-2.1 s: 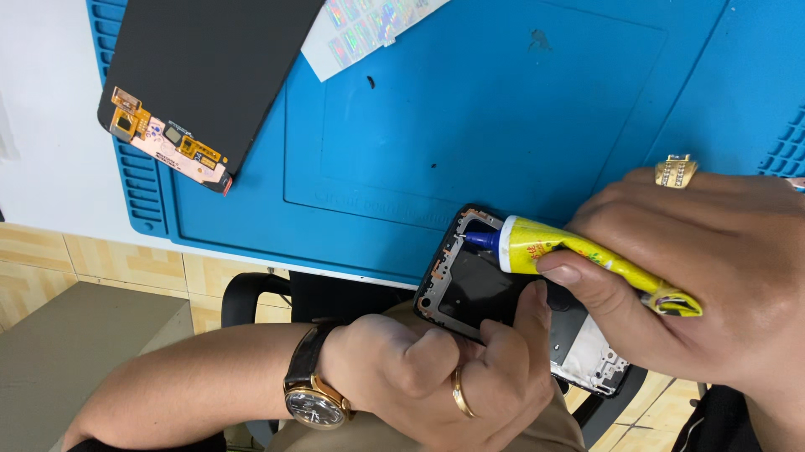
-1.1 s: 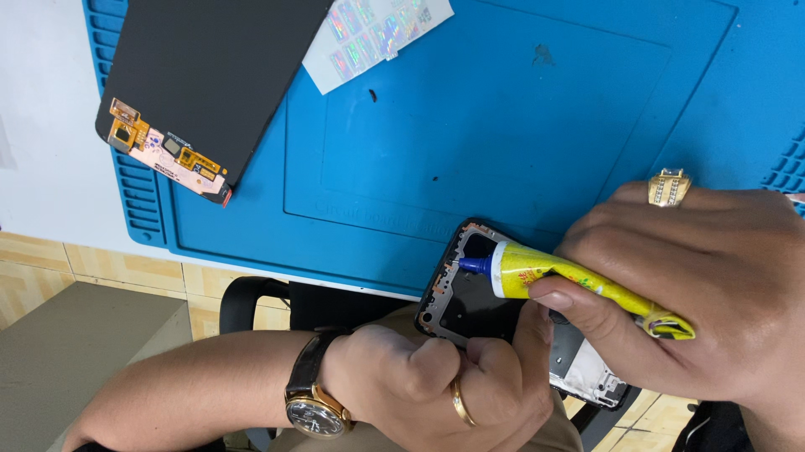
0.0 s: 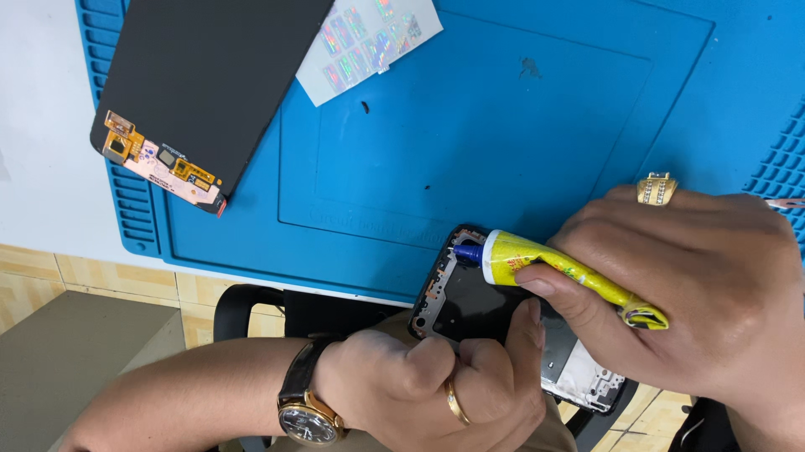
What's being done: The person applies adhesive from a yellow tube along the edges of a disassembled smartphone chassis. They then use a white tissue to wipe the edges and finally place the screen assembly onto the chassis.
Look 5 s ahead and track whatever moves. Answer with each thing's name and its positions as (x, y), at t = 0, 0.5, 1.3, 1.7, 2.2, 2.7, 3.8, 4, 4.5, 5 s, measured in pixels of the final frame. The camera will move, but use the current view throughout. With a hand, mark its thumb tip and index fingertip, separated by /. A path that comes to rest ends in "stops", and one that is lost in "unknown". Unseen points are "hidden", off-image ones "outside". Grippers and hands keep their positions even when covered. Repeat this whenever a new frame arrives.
yellow adhesive tube: (560, 269) (560, 262) (568, 255) (571, 254) (554, 274) (549, 279) (569, 287) (556, 287) (559, 287) (560, 301)
left hand: (537, 384)/(511, 362) (535, 379)/(509, 363) (534, 379)/(516, 352) (534, 382)/(519, 352) (538, 401)/(512, 360) (545, 409)/(517, 363) (537, 394)/(502, 366) (535, 397)/(499, 369) (538, 396)/(505, 368) (543, 393)/(506, 369)
right hand: (531, 280)/(560, 266) (531, 269)/(570, 267) (541, 257)/(572, 262) (536, 267)/(573, 258) (526, 290)/(571, 285) (517, 302)/(574, 304) (532, 316)/(588, 299) (523, 319)/(579, 298) (524, 315)/(580, 305) (509, 330)/(591, 312)

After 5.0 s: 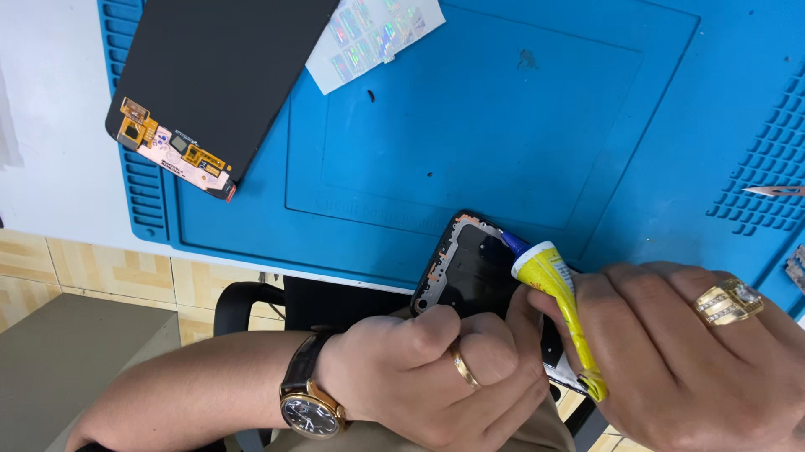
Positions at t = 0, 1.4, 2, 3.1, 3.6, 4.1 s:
smartphone chassis: (508, 301) (528, 304) (537, 306) (546, 312) (545, 312) (554, 315)
yellow adhesive tube: (561, 294) (609, 322) (627, 333) (660, 350) (675, 356) (684, 362)
left hand: (547, 381)/(509, 360) (551, 361)/(525, 341) (565, 376)/(536, 337) (568, 372)/(544, 342) (566, 351)/(541, 337) (565, 358)/(537, 341)
right hand: (512, 324)/(591, 305) (563, 343)/(635, 335) (582, 354)/(647, 346) (614, 369)/(681, 370) (640, 369)/(688, 369) (648, 377)/(698, 379)

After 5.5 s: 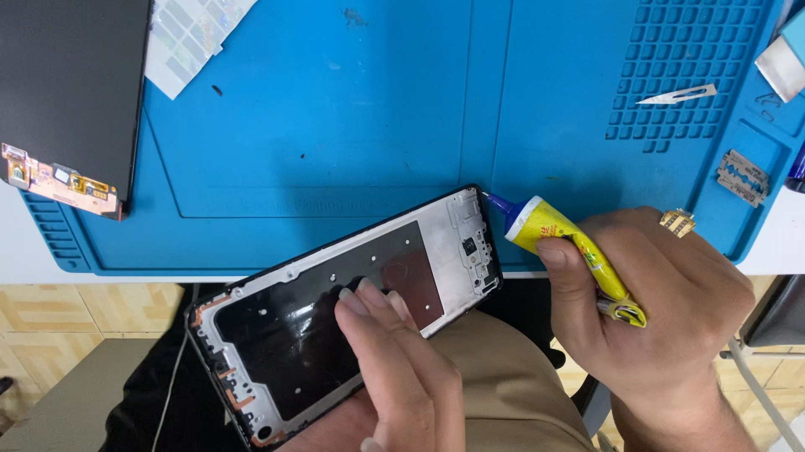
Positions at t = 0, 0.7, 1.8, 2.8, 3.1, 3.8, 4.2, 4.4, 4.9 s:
smartphone chassis: (346, 311) (348, 318) (365, 322) (359, 312) (358, 311) (363, 313) (358, 284) (337, 359) outside
yellow adhesive tube: (572, 244) (560, 239) (545, 266) (553, 306) (556, 313) (708, 427) outside outside outside
left hand: (382, 330)/(377, 297) (370, 345)/(381, 302) (400, 370)/(398, 306) (400, 350)/(379, 304) (395, 338)/(374, 305) (405, 339)/(365, 319) (393, 349)/(356, 319) (329, 447)/(323, 381) outside
right hand: (557, 243)/(582, 267) (540, 234)/(573, 269) (524, 274)/(562, 303) (539, 303)/(560, 332) (546, 308)/(563, 338) (662, 434)/(664, 389) outside outside outside

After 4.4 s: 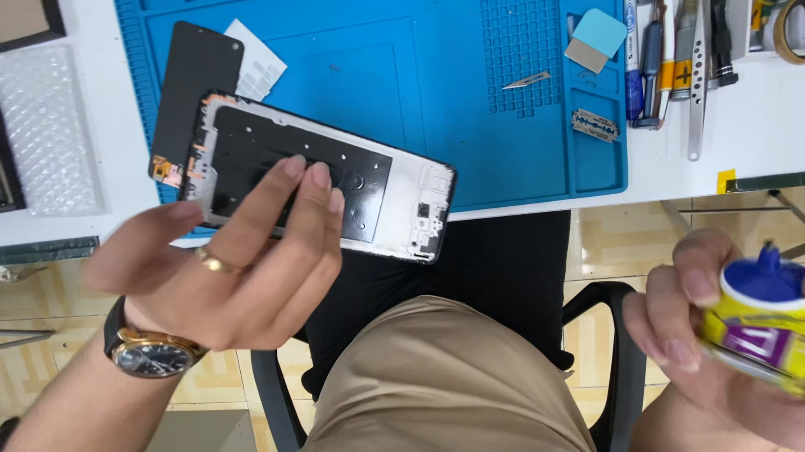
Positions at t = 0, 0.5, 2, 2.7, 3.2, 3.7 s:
smartphone chassis: (317, 178) (315, 305) (184, 332) (235, 346) (254, 325) (379, 265)
yellow adhesive tube: (757, 324) (728, 436) hidden hidden hidden hidden
left hand: (312, 223)/(313, 206) (254, 371)/(258, 351) (147, 428)/(205, 356) (232, 405)/(234, 368) (248, 405)/(246, 335) (212, 358)/(230, 234)
right hand: outside/(707, 300) (748, 430)/(706, 321) unknown

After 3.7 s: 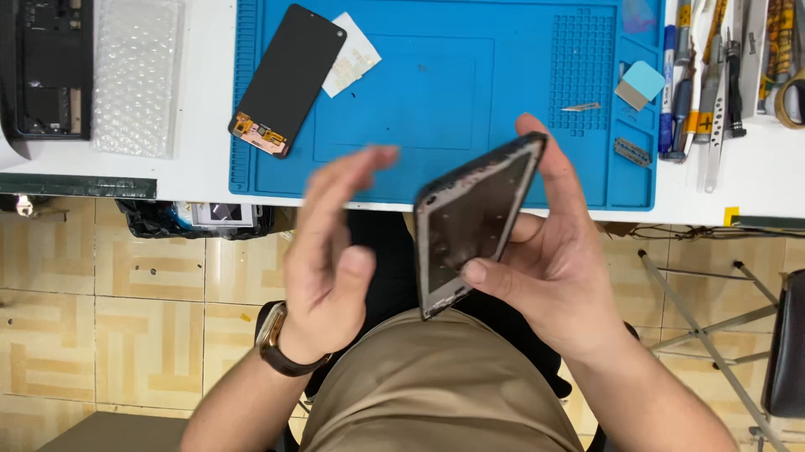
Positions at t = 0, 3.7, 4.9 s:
smartphone chassis: (475, 223) (240, 257) (334, 258)
left hand: (360, 261)/(371, 169) (175, 270)/(260, 211) (266, 267)/(365, 220)

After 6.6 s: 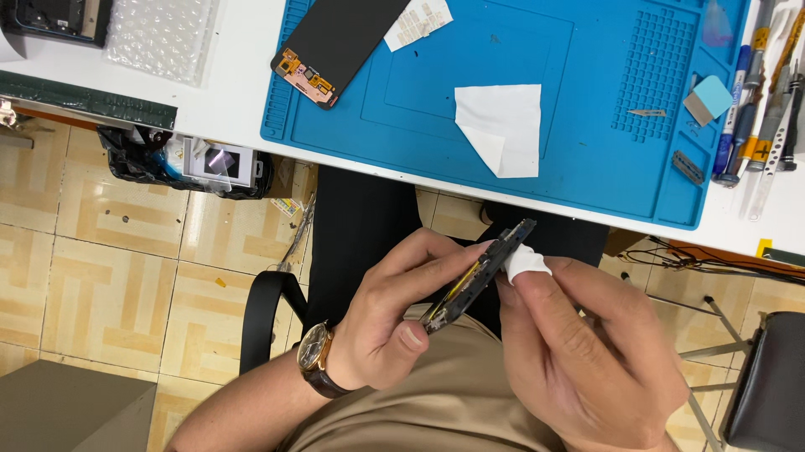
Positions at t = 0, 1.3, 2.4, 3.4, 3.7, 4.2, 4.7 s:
smartphone chassis: (478, 276) (461, 289) (429, 249) (476, 262) (537, 308) (576, 328) (571, 337)
small crumpled white tissue: (526, 264) (632, 348) (616, 262) (662, 310) (607, 338) (612, 325) (600, 332)
left hand: (410, 340)/(483, 255) (387, 293)/(501, 295) (370, 244)/(464, 246) (422, 264)/(506, 272) (491, 321)/(542, 320) (532, 384)/(562, 303) (525, 401)/(563, 310)
right hand: (517, 271)/(522, 278) (610, 356)/(598, 338) (646, 266)/(639, 257) (692, 309)/(679, 306) (585, 335)/(607, 333) (595, 335)/(614, 327) (580, 329)/(611, 340)

